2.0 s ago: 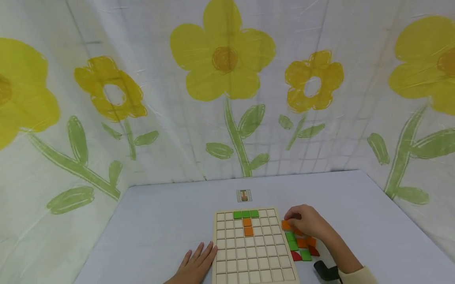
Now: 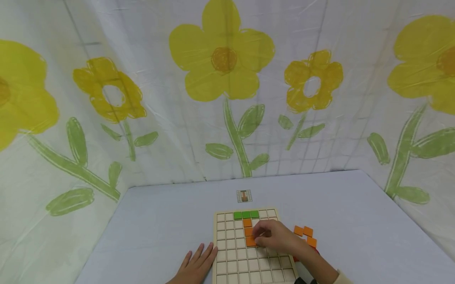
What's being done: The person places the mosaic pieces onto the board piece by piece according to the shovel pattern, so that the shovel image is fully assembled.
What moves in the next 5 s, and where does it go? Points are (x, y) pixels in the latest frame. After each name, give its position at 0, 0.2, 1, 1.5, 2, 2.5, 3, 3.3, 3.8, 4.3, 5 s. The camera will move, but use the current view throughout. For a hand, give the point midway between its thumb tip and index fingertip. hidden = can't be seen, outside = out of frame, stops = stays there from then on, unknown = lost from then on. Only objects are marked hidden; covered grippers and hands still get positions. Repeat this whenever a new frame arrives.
wooden grid board: (253, 248) (253, 248) (253, 248) (253, 248) (253, 248) (253, 248) (253, 248) (253, 248) (253, 248) (254, 244) (254, 237)
orange square tile: (302, 243) (302, 243) (302, 243) (302, 243) (302, 243) (304, 243) (304, 244) (306, 244) (294, 240) (285, 238) (283, 232)
right hand: (251, 239) (250, 240) (278, 245) (303, 249) (302, 246) (297, 248) (299, 251) (300, 250) (286, 245) (277, 242) (276, 236)

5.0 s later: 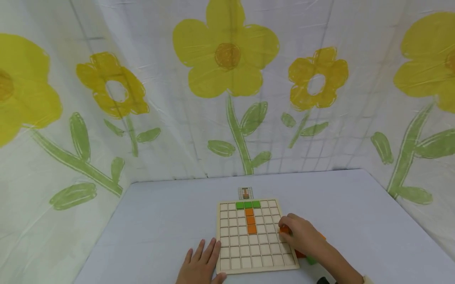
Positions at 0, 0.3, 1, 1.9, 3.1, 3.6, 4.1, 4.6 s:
orange square tile: (284, 230) (286, 227) (273, 230) (263, 234) stops
orange square tile: (300, 228) (300, 228) (300, 228) (300, 228) (300, 224) (298, 223) (283, 228) (270, 231)
right hand: (277, 233) (277, 232) (266, 234) (259, 239) (297, 228) (294, 227) (278, 233) (266, 237)

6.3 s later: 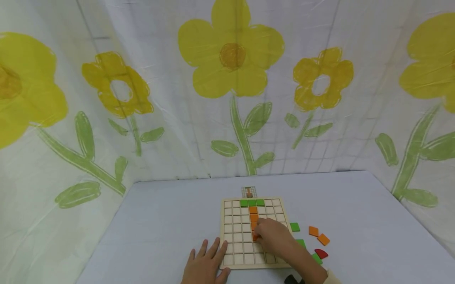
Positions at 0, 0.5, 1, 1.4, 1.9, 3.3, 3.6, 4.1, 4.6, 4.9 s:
orange square tile: (314, 231) (312, 231) (311, 230) (310, 230) (308, 229) (261, 234) (254, 235) (247, 237) stops
right hand: (254, 242) (279, 229) unknown

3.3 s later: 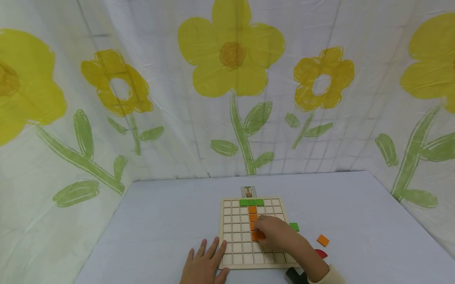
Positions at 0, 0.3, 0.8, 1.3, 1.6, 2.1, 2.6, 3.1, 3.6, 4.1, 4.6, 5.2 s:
orange square tile: (260, 234) (253, 235) (246, 236) stops
orange square tile: (323, 240) (323, 240) (323, 240) (323, 240) (323, 240) (323, 240) (323, 240) (323, 240) (314, 235) (302, 226) (293, 224) (268, 233)
right hand: (256, 240) (249, 240) (245, 241) (243, 240) (244, 243) (259, 235) (298, 222) (315, 232) (310, 235) (301, 232) (291, 229) (265, 238)

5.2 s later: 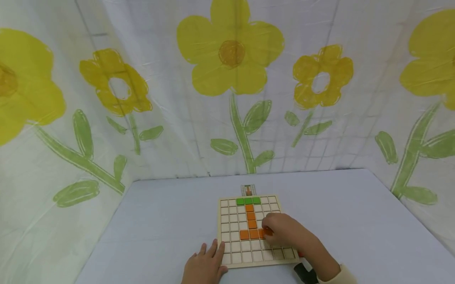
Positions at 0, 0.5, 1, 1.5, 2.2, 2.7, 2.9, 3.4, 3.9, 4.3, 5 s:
orange square tile: (268, 231) (257, 241) stops
green square tile: (292, 224) (292, 224) (292, 224) (292, 224) (292, 224) (292, 224) (292, 224) (292, 224) (290, 220) (287, 212) (286, 206)
green square tile: (299, 241) (299, 241) (299, 241) (299, 241) (299, 241) (299, 241) (299, 241) (298, 236) (296, 227) (294, 220) (293, 213)
green square tile: (314, 257) (314, 257) (314, 257) (314, 257) (314, 257) (311, 258) (311, 255) (308, 253) (303, 242) (299, 234) (296, 224)
red quarter-circle tile: (302, 253) (302, 253) (302, 253) (302, 253) (302, 253) (302, 253) (301, 252) (299, 246) (295, 235) (292, 227) (290, 218)
red quarter-circle tile: (320, 251) (320, 251) (320, 251) hidden hidden hidden (322, 270) (312, 268) (308, 247) hidden hidden
right hand: (264, 237) (250, 247) (250, 249) (264, 242) (305, 236) (301, 254) (299, 252) (299, 256) (294, 241) (291, 233) (290, 224)

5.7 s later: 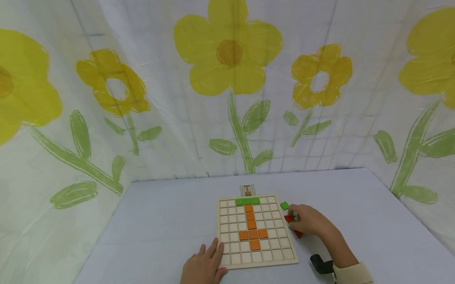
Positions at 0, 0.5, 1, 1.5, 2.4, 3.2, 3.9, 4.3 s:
green square tile: (294, 214) (292, 214) (295, 220) (299, 219) (293, 222) (258, 244) (244, 245) (245, 246)
red quarter-circle tile: (289, 219) (289, 219) (290, 225) (292, 230) stops
right hand: (286, 223) (287, 219) (292, 224) (296, 223) (289, 226) (254, 249) (242, 251) (247, 257)

